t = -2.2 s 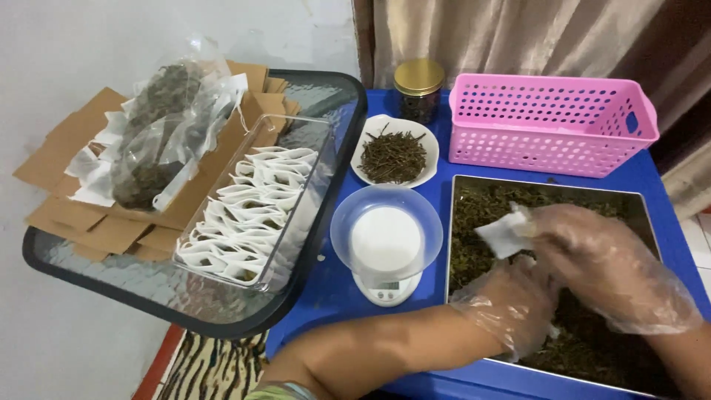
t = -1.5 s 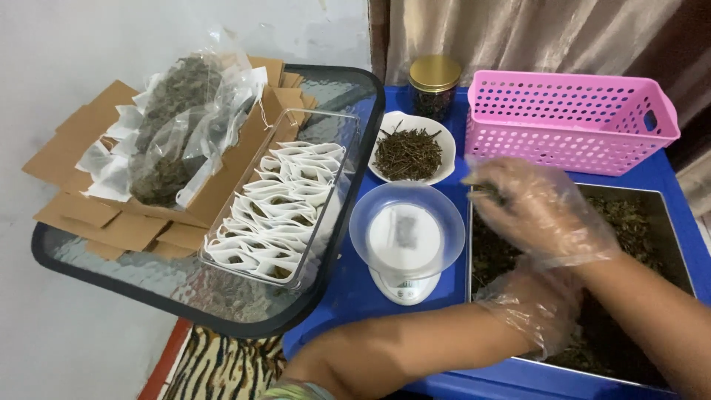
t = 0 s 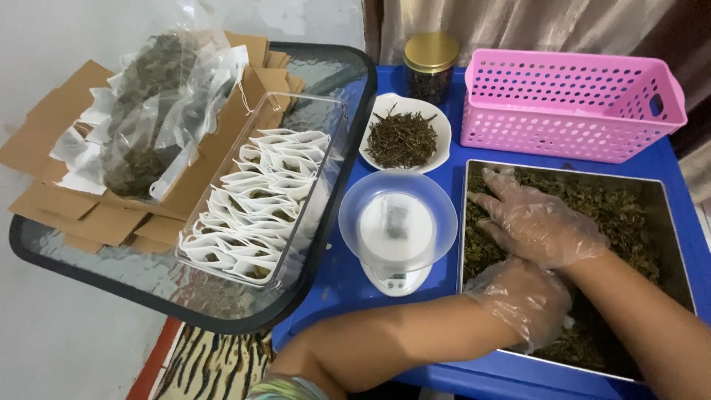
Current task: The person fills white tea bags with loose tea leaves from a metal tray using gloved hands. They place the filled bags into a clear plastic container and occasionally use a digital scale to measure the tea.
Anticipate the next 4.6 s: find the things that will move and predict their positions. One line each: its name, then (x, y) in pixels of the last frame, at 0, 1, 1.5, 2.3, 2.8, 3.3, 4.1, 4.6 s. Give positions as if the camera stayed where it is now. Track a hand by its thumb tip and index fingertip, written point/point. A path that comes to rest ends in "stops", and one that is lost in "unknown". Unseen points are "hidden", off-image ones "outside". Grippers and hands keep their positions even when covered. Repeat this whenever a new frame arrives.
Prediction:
filled white tea bag: (397, 220) (394, 217) (388, 218) (304, 107) hidden hidden hidden hidden
left hand: (561, 320)/(536, 312) (553, 342)/(556, 334) (341, 338)/(322, 311) (282, 277)/(262, 247) (287, 276)/(260, 248) (295, 276)/(276, 250) (311, 277)/(299, 237) (318, 293)/(282, 236)
right hand: (486, 226)/(474, 194) (407, 228)/(412, 210) (390, 226)/(392, 211) (306, 98)/(326, 108) (259, 83)/(295, 104) (218, 166)/(295, 179) (252, 221)/(289, 223) (193, 209)/(280, 200)

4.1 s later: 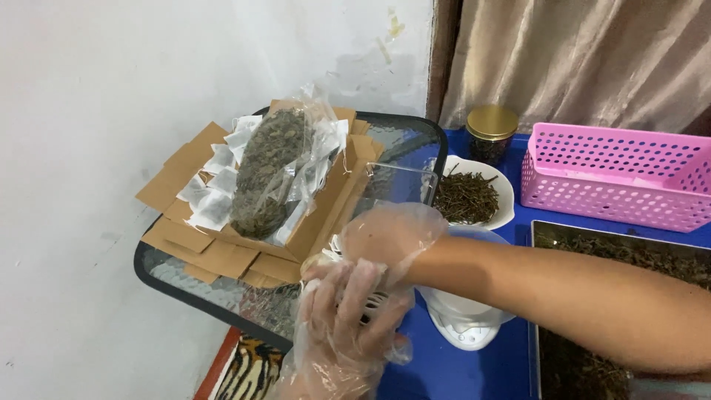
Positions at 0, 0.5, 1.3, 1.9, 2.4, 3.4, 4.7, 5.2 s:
white drawstring tea bag: hidden hidden hidden hidden hidden (653, 192) (623, 155) (618, 164)
empty white tea bag: hidden hidden hidden hidden hidden (707, 199) (670, 177) (710, 201)
left hand: (413, 327)/(405, 289) (415, 342)/(390, 287) (328, 345)/(296, 293) (301, 344)/(267, 306) outside/(449, 383) outside/(627, 377) (596, 396)/(626, 380) outside/(631, 375)
right hand: (357, 270)/(386, 275) (316, 256)/(374, 252) (339, 188)/(386, 204) (361, 163)/(376, 168) (656, 372)/(628, 323) outside (658, 163)/(656, 150) (683, 159)/(682, 157)

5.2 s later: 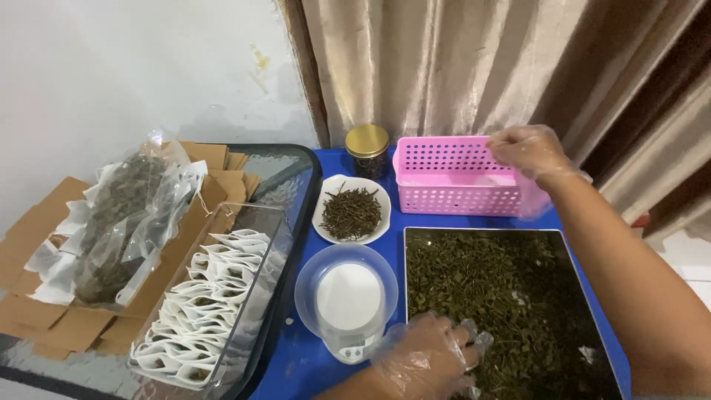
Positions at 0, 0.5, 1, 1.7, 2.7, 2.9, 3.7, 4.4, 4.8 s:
white drawstring tea bag: (454, 159) (450, 168) (446, 177) (462, 302) (465, 292) (472, 279) (464, 310) stops
left hand: (466, 384)/(479, 345) (472, 380)/(485, 340) (458, 357)/(461, 343) (454, 312)/(446, 280) (449, 315)/(439, 287) (452, 325)/(451, 311) (455, 318)/(457, 320) (462, 313)/(461, 320) (465, 320)/(461, 328)
right hand: (490, 150)/(490, 148) (432, 190)/(440, 182) (447, 162)/(437, 158) (487, 302)/(475, 288) (485, 298)/(498, 304) (488, 294)/(499, 304) (478, 324)/(473, 322) (473, 328)/(471, 320) (476, 320)/(481, 319)

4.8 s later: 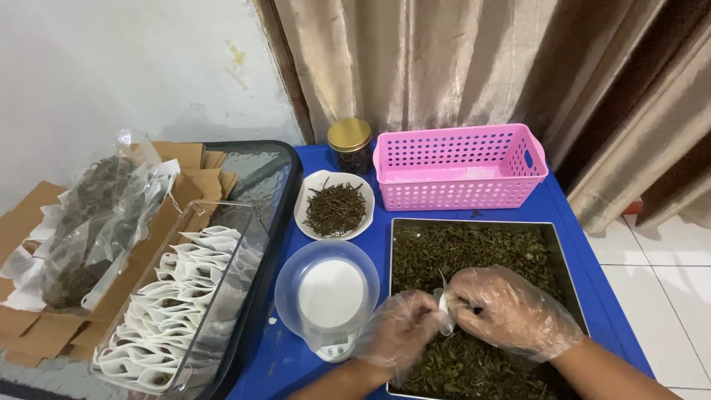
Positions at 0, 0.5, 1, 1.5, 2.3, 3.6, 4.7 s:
white drawstring tea bag: (444, 310) (441, 307) (443, 321) (439, 315) (446, 325) (441, 333) (449, 349)
left hand: (443, 317)/(439, 324) (445, 319)/(442, 318) (439, 324)/(440, 333) (433, 318)/(432, 327) (441, 330)/(429, 340) (447, 347)/(440, 340) (446, 366)/(447, 355)
right hand: (454, 315)/(458, 315) (444, 330)/(447, 317) (453, 317)/(457, 317) (442, 325)/(431, 302) (446, 342)/(429, 332) (445, 347)/(464, 341) (461, 271)/(448, 266)

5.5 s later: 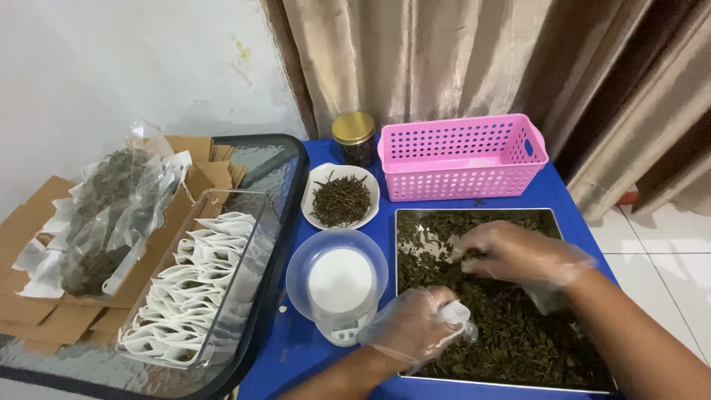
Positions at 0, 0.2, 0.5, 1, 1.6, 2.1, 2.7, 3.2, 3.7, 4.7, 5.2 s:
white drawstring tea bag: (453, 317) (445, 294) (460, 286) (469, 260) (473, 270) (471, 265) (473, 251) (472, 245) (471, 246) (477, 256) (476, 246)
pinch of loose tea leaves: (469, 258) (490, 259) (492, 249) (508, 234) (500, 234) (510, 235) (486, 251) hidden hidden hidden hidden
left hand: (462, 328)/(457, 316) (456, 303)/(448, 293) (473, 297)/(460, 286) (478, 266)/(484, 248) (474, 270)/(467, 253) (476, 272)/(465, 242) (482, 261)/(472, 234) (474, 263)/(471, 236) (471, 261)/(466, 240) (475, 268)/(480, 250) (482, 261)/(476, 247)
right hand: (471, 274)/(458, 264) (487, 280)/(474, 264) (489, 268)/(477, 248) (509, 247)/(488, 223) (497, 250)/(483, 222) (500, 250)/(487, 231) (489, 255)/(480, 253) (494, 246)/(484, 237) (506, 230)/(503, 213) (479, 247)/(472, 236) (489, 243)/(489, 232)

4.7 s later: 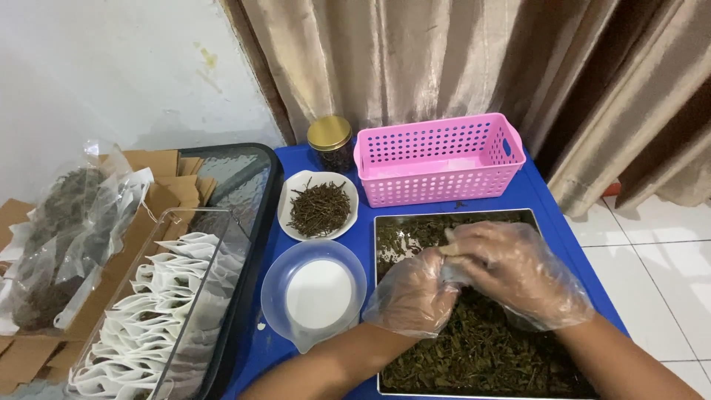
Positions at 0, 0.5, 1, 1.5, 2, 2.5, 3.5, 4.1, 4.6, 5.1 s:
white drawstring tea bag: (452, 270) (450, 261) (451, 260) (448, 260) (446, 257) (460, 260) (449, 265) (442, 262) (449, 267) (450, 268)
left hand: (450, 283)/(455, 263) (457, 276)/(450, 261) (453, 278)/(444, 258) (456, 277)/(447, 260) (456, 273)/(445, 262) (450, 267)/(449, 256) (461, 284)/(447, 241) (446, 274)/(445, 267) (450, 281)/(447, 263) (451, 285)/(446, 263)
right hand: (454, 261)/(446, 250) (464, 257)/(462, 245) (471, 248)/(459, 235) (467, 260)/(455, 250) (455, 276)/(448, 260) (475, 257)/(463, 248) (461, 276)/(457, 269) (466, 270)/(450, 241) (473, 255)/(461, 242) (492, 246)/(485, 230)

